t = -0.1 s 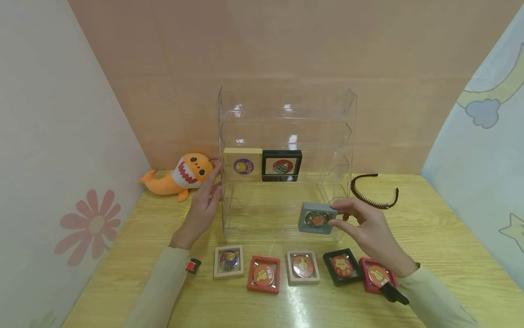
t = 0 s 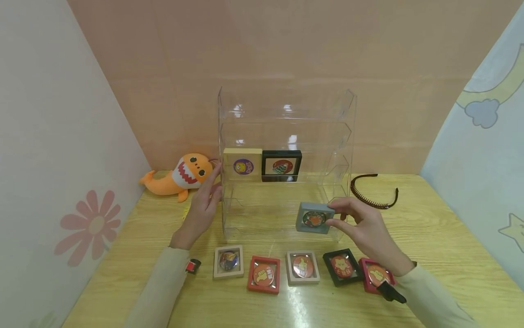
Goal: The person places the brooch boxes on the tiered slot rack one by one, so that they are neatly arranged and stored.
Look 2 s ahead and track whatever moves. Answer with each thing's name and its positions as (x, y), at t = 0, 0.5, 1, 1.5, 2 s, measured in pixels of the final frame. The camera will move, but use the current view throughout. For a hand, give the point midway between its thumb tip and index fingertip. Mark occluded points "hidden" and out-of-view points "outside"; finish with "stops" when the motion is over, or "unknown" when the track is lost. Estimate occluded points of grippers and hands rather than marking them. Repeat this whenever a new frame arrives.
gray brooch box: (314, 219) (303, 215) (292, 212) (282, 208) hidden
right hand: (334, 219) (321, 214) (308, 211) (298, 206) unknown

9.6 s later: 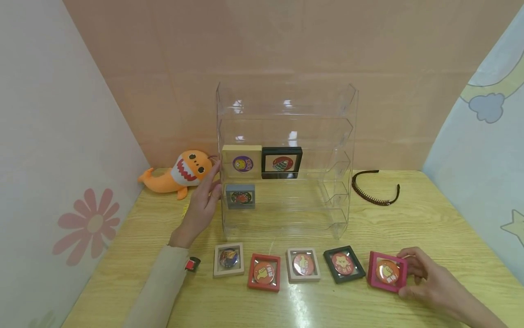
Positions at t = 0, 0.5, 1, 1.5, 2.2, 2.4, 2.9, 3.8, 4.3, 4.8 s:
magenta brooch box: (387, 272) (389, 271) (390, 269) (391, 261) (374, 254) (366, 251) (350, 243) (311, 228) (296, 220) (287, 211)
right hand: (405, 277) (409, 273) (412, 268) (414, 262) (397, 256) (390, 254) (372, 246) (330, 229) (313, 220) (303, 211)

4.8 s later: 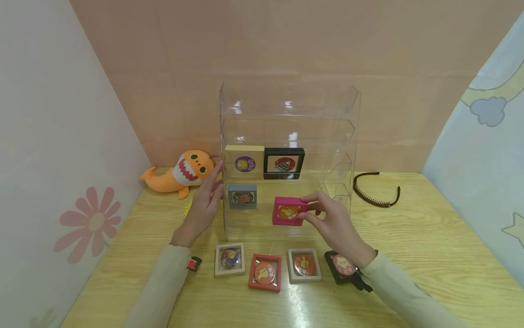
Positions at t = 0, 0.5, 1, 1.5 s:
magenta brooch box: (289, 211) (281, 199) (277, 192) hidden
right hand: (305, 211) (297, 197) (291, 190) unknown

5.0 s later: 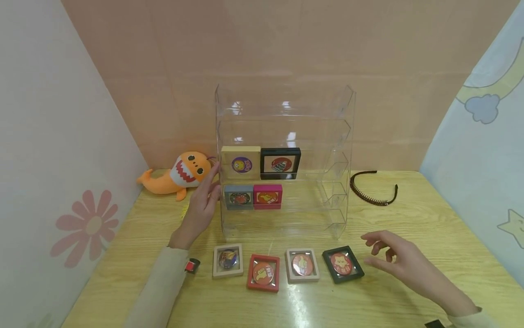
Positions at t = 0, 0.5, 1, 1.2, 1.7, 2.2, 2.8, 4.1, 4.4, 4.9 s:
dark green brooch box with star badge: (342, 264) (342, 264) (342, 264) (342, 264) (342, 264) (342, 263) (348, 262) (350, 259) (350, 255) (346, 246)
right hand: (369, 253) (371, 263) (370, 266) (367, 269) (360, 268) (358, 264) (364, 268) (370, 257) (371, 254) (368, 244)

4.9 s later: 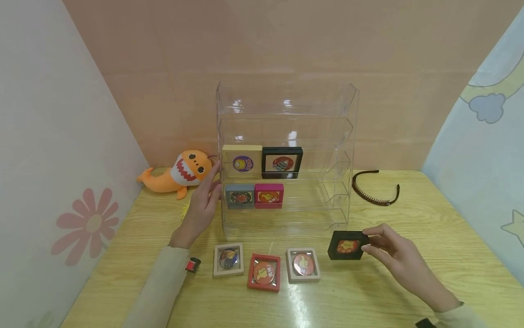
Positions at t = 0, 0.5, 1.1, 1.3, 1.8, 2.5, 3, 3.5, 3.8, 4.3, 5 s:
dark green brooch box with star badge: (347, 246) (340, 228) (328, 211) (322, 204) (307, 192) (298, 194) stops
right hand: (370, 244) (365, 229) (350, 213) (344, 206) (327, 192) (316, 194) (314, 195) (314, 194) (314, 194) (327, 196) (334, 237)

